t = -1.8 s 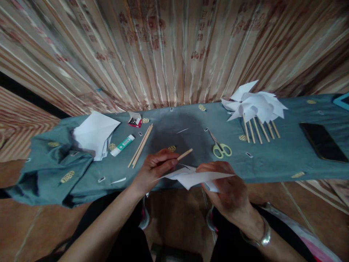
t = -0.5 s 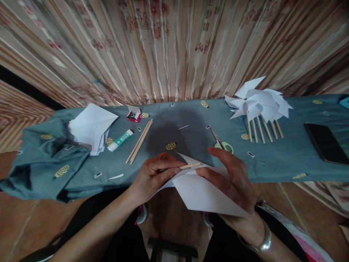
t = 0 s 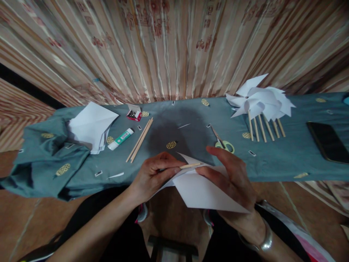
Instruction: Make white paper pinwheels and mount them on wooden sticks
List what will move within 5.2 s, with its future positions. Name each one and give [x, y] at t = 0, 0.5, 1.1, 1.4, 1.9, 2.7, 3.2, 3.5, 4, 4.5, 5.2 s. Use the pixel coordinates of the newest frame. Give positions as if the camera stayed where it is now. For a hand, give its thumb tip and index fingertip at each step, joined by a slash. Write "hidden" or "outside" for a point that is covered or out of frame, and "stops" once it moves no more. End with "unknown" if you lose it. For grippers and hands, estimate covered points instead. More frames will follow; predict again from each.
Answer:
right hand: [207, 177]/[201, 171] [205, 178]/[199, 172] [205, 179]/[199, 173] [206, 179]/[198, 174] [207, 181]/[199, 174] [209, 182]/[199, 175] [205, 183]/[200, 174] stops

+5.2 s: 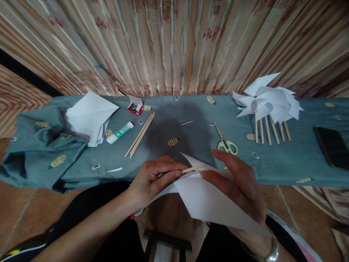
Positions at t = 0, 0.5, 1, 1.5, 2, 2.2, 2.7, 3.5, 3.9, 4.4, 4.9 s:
left hand: [184, 173]/[190, 171] [185, 175]/[191, 172] [183, 173]/[191, 171] [184, 172]/[191, 168] [184, 175]/[194, 171] [185, 175]/[194, 171] [186, 176]/[194, 173] [186, 176]/[192, 174] [186, 175]/[193, 177] [183, 176]/[192, 175] [178, 180]/[194, 173]

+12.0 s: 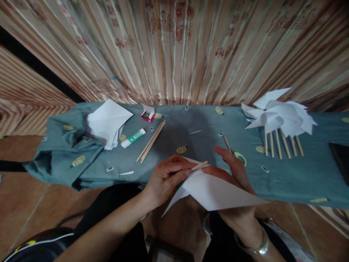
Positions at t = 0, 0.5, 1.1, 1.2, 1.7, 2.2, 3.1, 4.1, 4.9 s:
white paper pinwheel: [205, 188] [201, 186] [201, 188] [200, 188] [201, 184] [192, 171] [173, 184] stops
wooden stick: [195, 167] [192, 167] [191, 168] [191, 168] [192, 168] [190, 166] [154, 241] [171, 223] [166, 225]
left hand: [194, 171]/[198, 167] [189, 171]/[196, 166] [187, 172]/[196, 167] [188, 172]/[196, 166] [186, 173]/[197, 166] [186, 171]/[193, 167] [174, 199]/[170, 207] [179, 194]/[175, 192] [175, 189]/[176, 203]
right hand: [204, 183]/[204, 172] [209, 182]/[202, 167] [205, 180]/[202, 171] [207, 180]/[203, 170] [204, 181]/[199, 170] [200, 171]/[195, 168] [179, 182]/[178, 181] [180, 178]/[179, 181] [177, 178]/[182, 182]

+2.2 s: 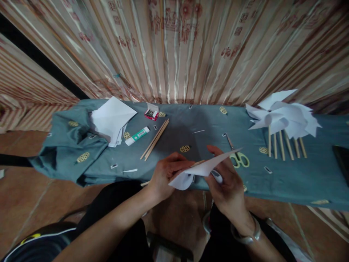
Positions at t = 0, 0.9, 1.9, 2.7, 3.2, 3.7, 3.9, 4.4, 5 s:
white paper pinwheel: [197, 170] [177, 182] [178, 181] stops
wooden stick: [195, 164] [158, 237] [175, 220] [170, 222] [169, 222] [170, 220] [171, 220] [170, 217] [170, 214]
left hand: [192, 170]/[198, 166] [178, 197]/[174, 204] [183, 192]/[178, 190] [179, 187]/[180, 201] [179, 188]/[179, 201] stops
right hand: [205, 170]/[200, 167] [183, 180]/[182, 179] [183, 176]/[182, 179] [181, 176]/[185, 181] [180, 175]/[185, 180] stops

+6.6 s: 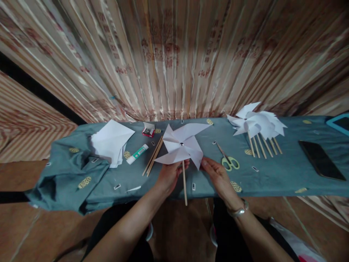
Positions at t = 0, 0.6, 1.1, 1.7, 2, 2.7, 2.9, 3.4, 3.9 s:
white paper pinwheel: [182, 144] [183, 137] [186, 133] [198, 136] [199, 137] [198, 136] [199, 137] [206, 142] [204, 140]
wooden stick: [184, 178] [186, 167] [188, 162] [197, 164] [197, 164] [195, 169] [194, 167] [197, 171] [196, 168]
left hand: [186, 157]/[185, 157] [186, 156]/[186, 155] [192, 160]/[190, 157] [202, 162]/[199, 158] [202, 163]/[199, 159] [200, 163]/[199, 160] [199, 165]/[198, 161] [201, 170]/[200, 167] [201, 168]/[199, 164]
right hand: [202, 160]/[193, 161] [183, 176]/[182, 182] [201, 160]/[201, 164] [213, 148]/[212, 148] [212, 151]/[210, 152] [207, 158]/[202, 162] [213, 158]/[206, 154] [246, 143]/[213, 142] [217, 152]/[214, 151]

